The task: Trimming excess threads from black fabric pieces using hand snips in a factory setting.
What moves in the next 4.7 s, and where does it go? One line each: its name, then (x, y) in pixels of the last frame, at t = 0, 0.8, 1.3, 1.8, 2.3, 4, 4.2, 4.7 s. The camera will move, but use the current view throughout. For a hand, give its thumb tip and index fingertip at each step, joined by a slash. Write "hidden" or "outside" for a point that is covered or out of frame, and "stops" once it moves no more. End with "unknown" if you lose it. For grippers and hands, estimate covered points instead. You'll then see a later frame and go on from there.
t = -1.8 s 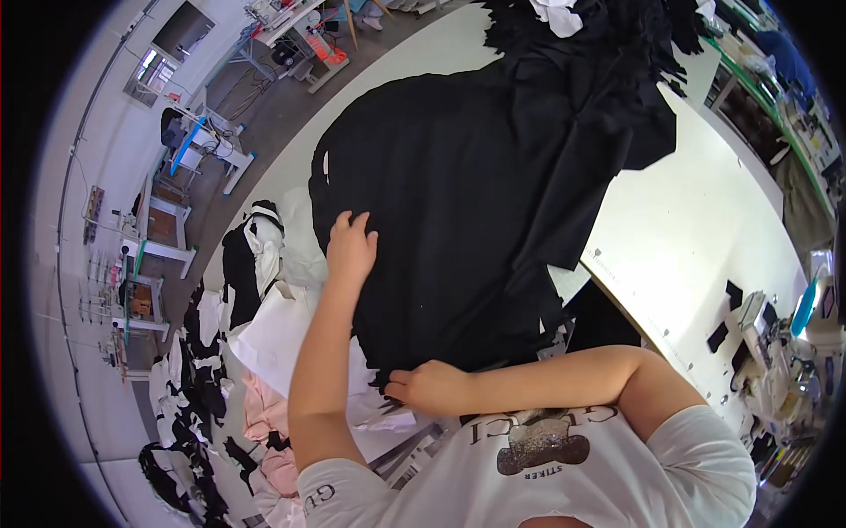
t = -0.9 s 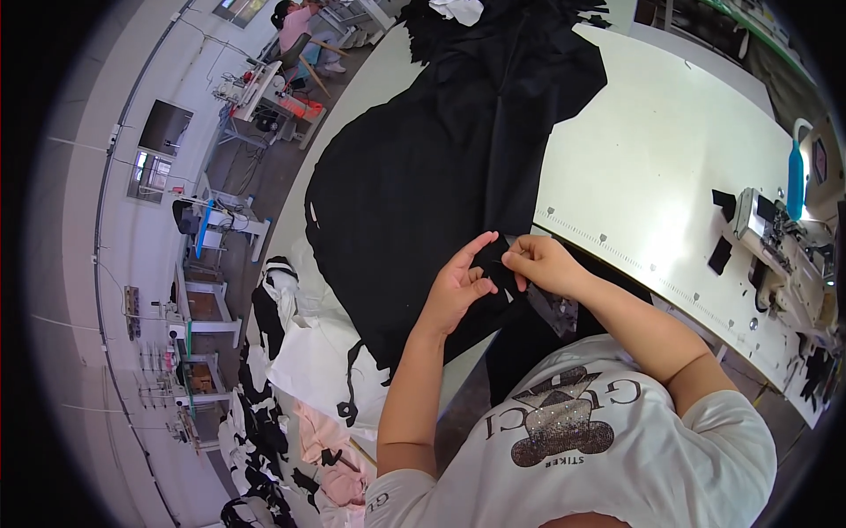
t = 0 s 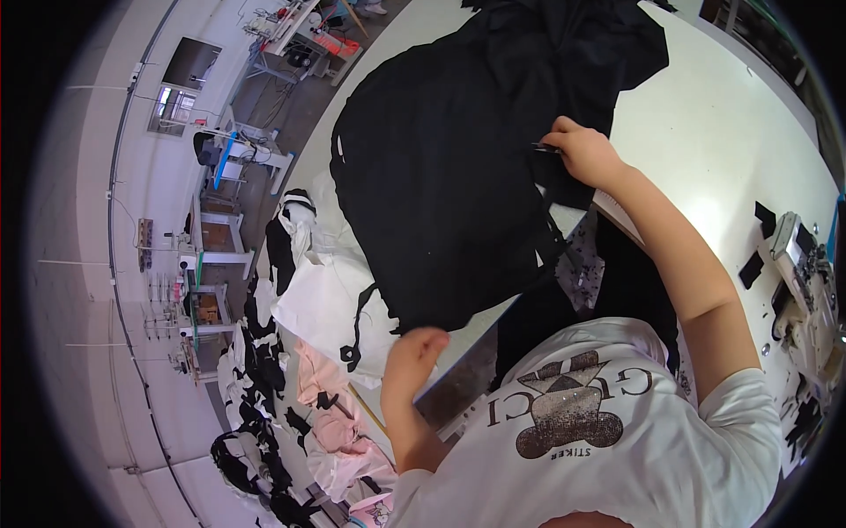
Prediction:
small black thread snips: (546, 148) (614, 149) (725, 168) hidden hidden (414, 330) (412, 339) hidden
black fabric piece: (568, 106) (589, 87) (551, 69) (635, 114) (615, 106) (406, 171) (398, 167) (413, 178)
left hand: (447, 342)/(445, 336) (532, 244)/(522, 203) (653, 130)/(657, 109) (504, 111)/(506, 95) (340, 41)/(348, 35) (332, 151)/(338, 145) (351, 153)/(359, 143) (489, 210)/(498, 202)
right hand: (564, 149)/(545, 143) (628, 160)/(616, 146) (710, 166)/(699, 139) unknown

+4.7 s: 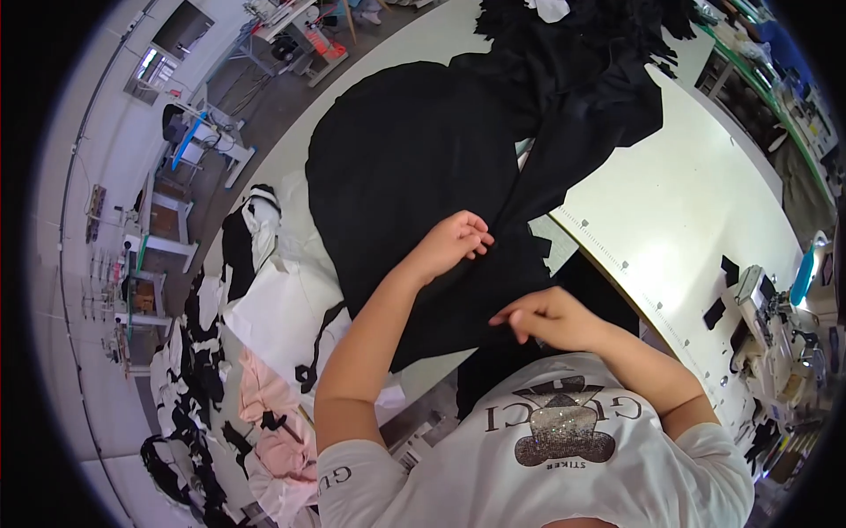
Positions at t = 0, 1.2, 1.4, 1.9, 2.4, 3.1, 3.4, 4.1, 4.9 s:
small black thread snips: hidden (530, 274) (526, 269) (547, 265) (639, 233) (798, 313) hidden (405, 309) (522, 285)
black fabric piece: (582, 145) (583, 148) (589, 143) (597, 138) (621, 120) (673, 182) (664, 207) (413, 179) (432, 178)
left hand: (479, 238)/(488, 231) (515, 282)/(538, 246) (514, 287)/(539, 245) (512, 287)/(530, 246) (591, 241)/(588, 172) (569, 111)/(584, 96) (521, 54)/(530, 54) (323, 143)/(337, 144) (506, 259)/(512, 246)
right hand: (511, 317)/(497, 323) (541, 268)/(536, 282) (536, 264)/(531, 278) (536, 264)/(530, 263) (612, 236)/(622, 222) (810, 286)/(819, 260) (828, 319)/(823, 297) (393, 325)/(388, 319) (534, 289)/(514, 301)

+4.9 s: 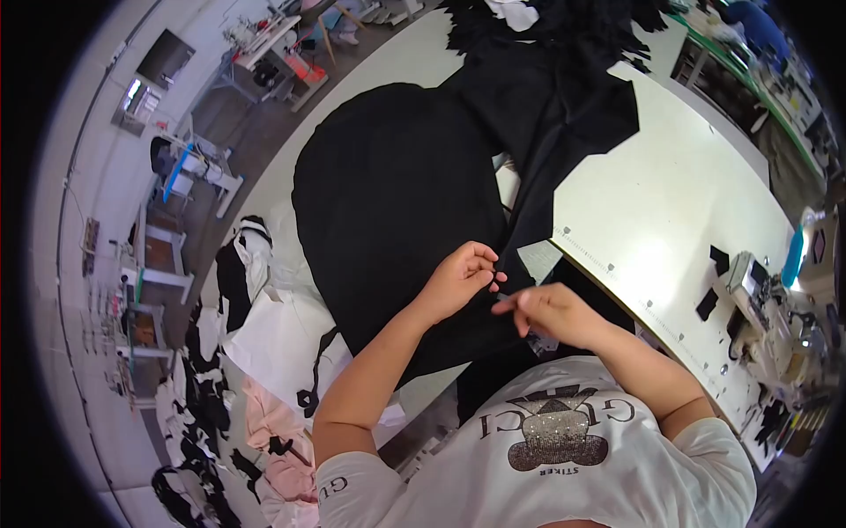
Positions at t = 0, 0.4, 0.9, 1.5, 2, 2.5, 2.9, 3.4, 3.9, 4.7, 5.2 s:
small black thread snips: (506, 298) (505, 282) (515, 256) (496, 201) (672, 182) (777, 224) (598, 270) (458, 273) (401, 338) (449, 343) (532, 278)
black fabric piece: (568, 145) (577, 150) (581, 147) (567, 126) (566, 120) (586, 154) (459, 104) (423, 190) (389, 197) (404, 194) (404, 194)
black fabric piece: hidden hidden hidden hidden hidden hidden hidden (562, 127) (562, 127) (562, 127) (603, 162)
left hand: (490, 273)/(495, 260) (497, 286)/(514, 256) (473, 261)/(479, 236) (512, 215)/(488, 184) (450, 158)/(458, 138) (432, 96)/(451, 89) (293, 50)/(305, 32) (348, 142)/(355, 140) (306, 146)/(316, 148) (447, 241)/(456, 235) (522, 276)/(526, 244)
right hand: (517, 301)/(500, 315) (518, 280)/(517, 293) (516, 266)/(514, 269) (503, 207)/(506, 196) (662, 189)/(672, 169) (758, 202)/(765, 188) (563, 299)/(544, 277) (445, 300)/(441, 293) (398, 355)/(398, 355) (443, 360)/(432, 343) (541, 277)/(538, 287)

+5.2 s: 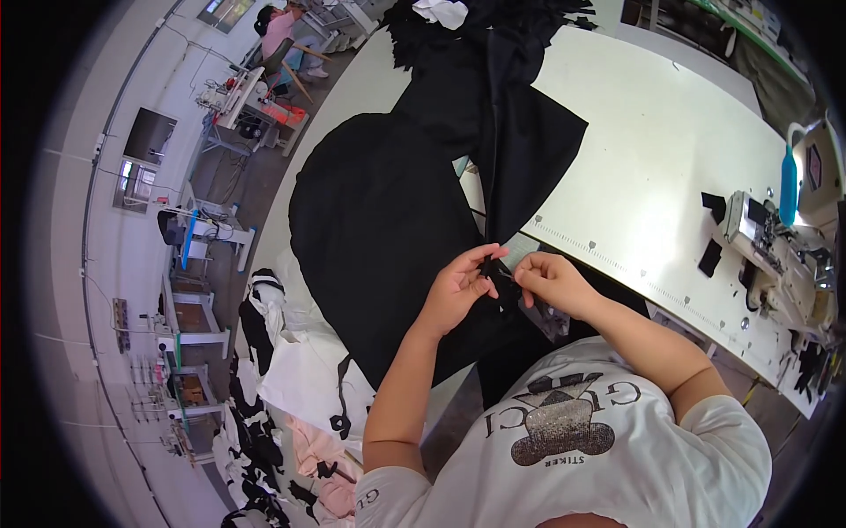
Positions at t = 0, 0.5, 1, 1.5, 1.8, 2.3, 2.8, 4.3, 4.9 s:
small black thread snips: (509, 277) (487, 283) (479, 175) (463, 48) (436, 106) outside hidden (513, 327) (521, 273)
black fabric piece: (529, 152) (534, 157) (497, 185) (440, 179) (451, 167) (462, 130) outside (376, 233) (376, 233)
left hand: (494, 279)/(495, 246) (495, 290)/(494, 245) (429, 286)/(431, 254) (290, 203)/(302, 181) (281, 129)/(306, 112) (418, 101)/(297, 107) (454, 154)/(451, 133) (510, 265)/(511, 258) (518, 286)/(533, 251)
right hand: (517, 274)/(518, 284) (495, 281)/(503, 288) (489, 182)/(476, 174) (451, 79)/(469, 106) (433, 149)/(451, 129) (337, 30)/(346, 12) unknown

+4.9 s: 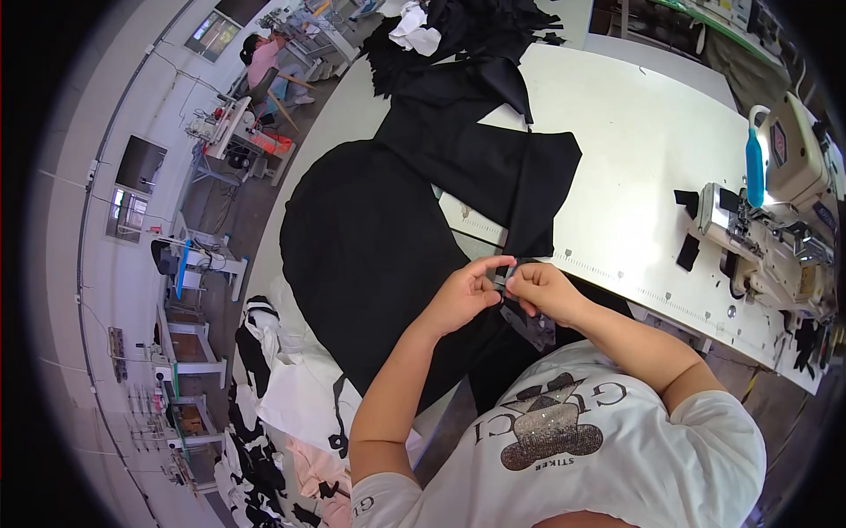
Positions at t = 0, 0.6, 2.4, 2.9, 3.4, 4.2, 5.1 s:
small black thread snips: (501, 285) (500, 196) hidden (432, 295) (419, 399) (489, 283) (471, 115)
black fabric piece: (529, 185) (483, 167) (600, 161) (398, 190) (383, 271) (357, 261) (357, 261)
black fabric piece: hidden hidden hidden hidden (513, 178) (518, 182) (468, 139)
left hand: (499, 299)/(512, 264) (490, 248)/(456, 214) (463, 214)/(467, 210) (261, 184)/(264, 182) (384, 264)/(386, 252) (475, 296)/(485, 261) (487, 190)/(410, 149)
right hand: (508, 283)/(511, 298) (499, 206)/(493, 192) unknown

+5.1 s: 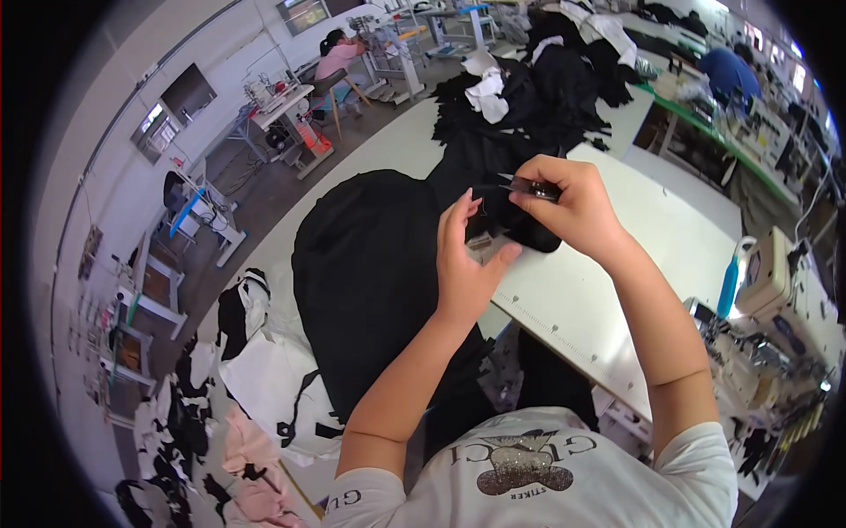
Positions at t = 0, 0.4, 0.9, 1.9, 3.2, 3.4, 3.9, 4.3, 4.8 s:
small black thread snips: (531, 187) hidden hidden (414, 381) (502, 330) (500, 331) (522, 332) (544, 338) (548, 337)
black fabric piece: (516, 205) (540, 163) (590, 168) (389, 241) (399, 289) stops
black fabric piece: hidden hidden hidden (514, 200) (565, 225) (551, 227) (524, 223) (522, 230) (518, 228)
left hand: (520, 248)/(474, 195) (481, 170)/(488, 163) (521, 185)/(523, 174) (292, 178)/(303, 184) (489, 329)/(496, 311) (493, 336)/(501, 308) (501, 330)/(509, 312) (535, 350)/(543, 318) (543, 353)/(546, 319)
right hand: (522, 203)/(524, 191) (584, 94)/(591, 88) (662, 94)/(667, 78) (414, 391)/(403, 382) (513, 337)/(508, 348) (507, 331)/(504, 344) (535, 330)/(526, 343) (552, 330)/(545, 344) (556, 327)/(551, 343)

